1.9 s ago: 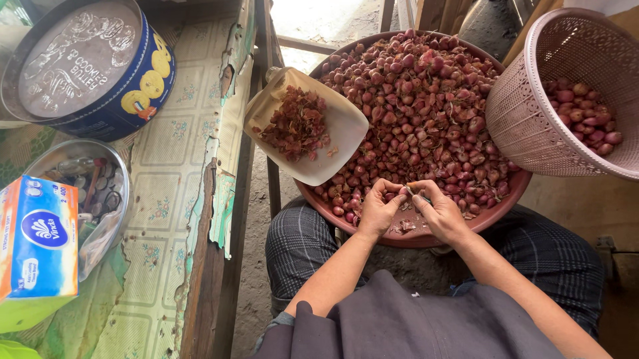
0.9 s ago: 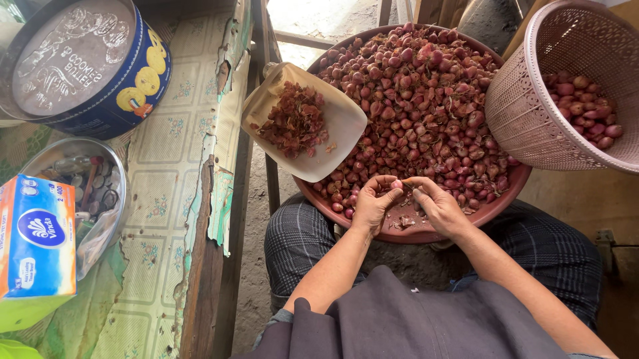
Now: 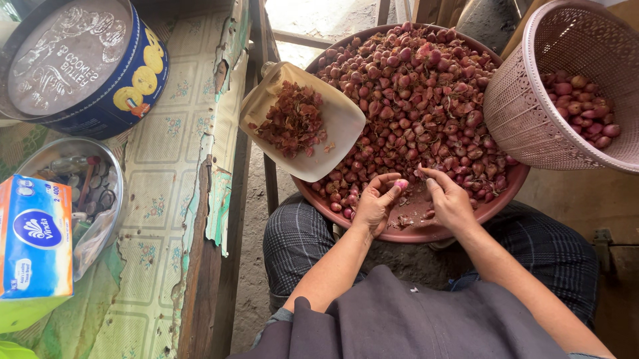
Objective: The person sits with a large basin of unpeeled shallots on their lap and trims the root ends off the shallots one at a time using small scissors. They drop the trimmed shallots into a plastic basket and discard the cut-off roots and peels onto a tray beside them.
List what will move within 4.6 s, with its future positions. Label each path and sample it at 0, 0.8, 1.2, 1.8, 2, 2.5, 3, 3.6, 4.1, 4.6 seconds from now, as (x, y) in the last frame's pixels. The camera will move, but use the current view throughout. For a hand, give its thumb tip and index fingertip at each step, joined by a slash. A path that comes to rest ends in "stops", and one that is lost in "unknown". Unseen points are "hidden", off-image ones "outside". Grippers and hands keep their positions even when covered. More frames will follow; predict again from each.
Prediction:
small teal-handled cutting tool: (418, 199) (422, 201) (423, 203) (425, 201) (431, 194) (416, 193) (442, 183) (604, 111) (436, 189) (420, 190)
pink-purple shallot: (401, 183) (401, 184) (403, 187) (408, 191) (403, 188) (400, 191) (400, 191) (585, 104) hidden hidden
left hand: (398, 186)/(397, 175) (398, 188)/(394, 175) (399, 187)/(400, 180) (404, 192)/(403, 184) (400, 189)/(401, 180) (401, 191)/(398, 187) (391, 182)/(402, 181) (391, 192)/(390, 189) (409, 185)/(410, 177) (406, 184)/(403, 181)
right hand: (427, 183)/(419, 171) (422, 186)/(412, 176) (421, 191)/(410, 183) (420, 190)/(413, 180) (418, 195)/(416, 182) (414, 196)/(408, 184) (424, 187)/(422, 183) (561, 105)/(583, 88) (417, 196)/(419, 180) (419, 194)/(415, 177)

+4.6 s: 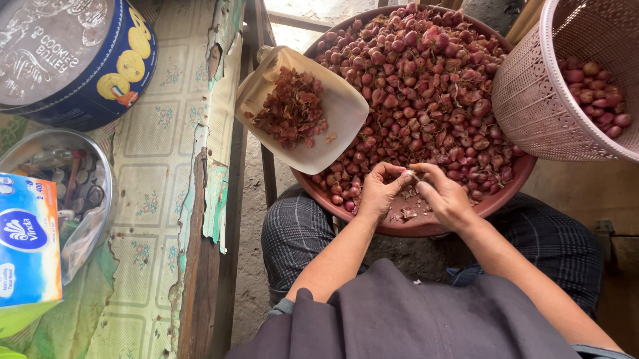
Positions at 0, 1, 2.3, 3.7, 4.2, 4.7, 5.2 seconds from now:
small teal-handled cutting tool: (421, 181) (427, 188) (432, 175) (421, 189) (422, 181) (422, 173) (437, 171)
right hand: (420, 184)/(416, 167) (408, 186)/(412, 180) (415, 179)/(415, 171) (421, 173)/(415, 171) (416, 172)/(412, 164) (408, 177)/(406, 174) (423, 170)/(420, 165)

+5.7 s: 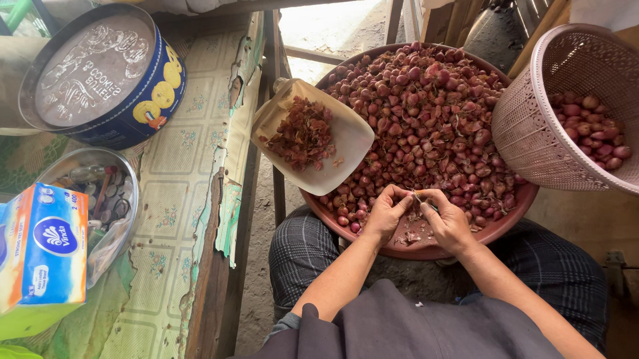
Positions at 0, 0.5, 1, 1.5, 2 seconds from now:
small teal-handled cutting tool: (424, 203) (427, 203) (429, 205) (437, 202) (466, 191)
left hand: (410, 197)/(409, 195) (422, 206)/(417, 203) (413, 203)/(409, 193) (413, 203)/(409, 194) (403, 194)/(399, 191)
right hand: (423, 206)/(418, 194) (427, 200)/(422, 199) (429, 203)/(419, 195) (435, 196)/(429, 183) (442, 198)/(447, 175)

